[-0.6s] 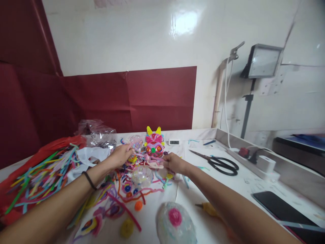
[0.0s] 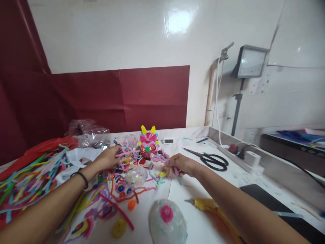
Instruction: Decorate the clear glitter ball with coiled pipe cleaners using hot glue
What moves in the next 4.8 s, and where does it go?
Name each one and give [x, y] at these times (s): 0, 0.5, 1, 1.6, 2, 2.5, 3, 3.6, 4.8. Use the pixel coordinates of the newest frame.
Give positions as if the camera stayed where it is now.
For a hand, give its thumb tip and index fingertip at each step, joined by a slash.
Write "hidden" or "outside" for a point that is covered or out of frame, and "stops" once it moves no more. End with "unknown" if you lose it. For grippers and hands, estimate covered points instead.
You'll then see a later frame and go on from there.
purple pipe cleaner: hidden hidden hidden [168, 161] [163, 171] [162, 170] [167, 157] [169, 150] [181, 166]
tangled bunch of pink pipe cleaners: [160, 163] [161, 164] [158, 164] [158, 166] [153, 170] [149, 171] [142, 161] [148, 159] hidden
left hand: [123, 154]/[122, 150] [154, 154]/[151, 154] [148, 157]/[147, 159] [148, 161]/[146, 166] [148, 162]/[146, 165] [142, 160]/[144, 160] [133, 156]/[133, 157] [132, 156]/[130, 158] unknown
right hand: [163, 163]/[164, 166] [160, 161]/[160, 167] [166, 159]/[165, 161] [170, 160]/[169, 160] [159, 163]/[159, 164] [157, 152]/[157, 152] [173, 147]/[174, 148] [182, 139]/[181, 139] [188, 153]/[189, 155]

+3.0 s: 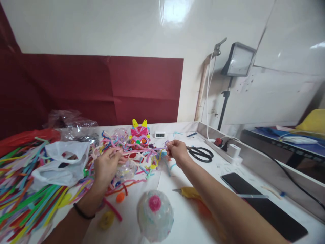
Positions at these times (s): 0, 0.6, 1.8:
purple pipe cleaner: [156, 150] [160, 143] [170, 158]
right hand: [164, 141]/[164, 141] [172, 133]/[171, 133] [177, 146]/[178, 148]

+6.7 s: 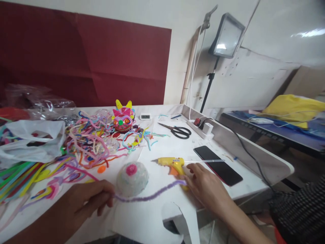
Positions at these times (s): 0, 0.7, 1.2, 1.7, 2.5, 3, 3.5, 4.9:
yellow hot glue gun: [174, 165] [178, 152] [183, 144] [181, 142] [180, 138] [184, 139] [158, 150] [162, 163]
clear glitter ball with pink coil: [133, 179] [136, 175] [144, 177] stops
purple pipe cleaner: [150, 197] [153, 204] [131, 144] hidden hidden [143, 146] stops
small pink pipe cleaner scrap: hidden hidden hidden hidden [170, 130] [156, 122] hidden [225, 146]
left hand: [110, 194]/[111, 207] [125, 193]/[129, 196] [124, 150]/[125, 150] [170, 137]/[169, 134] [167, 132]/[169, 141] [153, 123]/[153, 130] unknown
right hand: [185, 174]/[186, 172] [184, 160]/[188, 166] [190, 153]/[193, 161] [186, 148]/[185, 162] [186, 148]/[182, 158] [193, 152]/[191, 160] [168, 166]/[169, 165] [230, 147]/[226, 153]

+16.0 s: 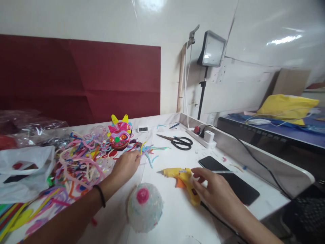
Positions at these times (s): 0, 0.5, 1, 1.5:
purple pipe cleaner: [144, 162] [147, 161] [143, 176] [147, 182]
left hand: [142, 158]/[140, 158] [136, 166]/[139, 168] [134, 173]/[137, 176] [141, 176]/[142, 182]
right hand: [189, 179]/[188, 176] [159, 156]/[153, 155] [153, 183]/[151, 184] [154, 194]/[149, 192]

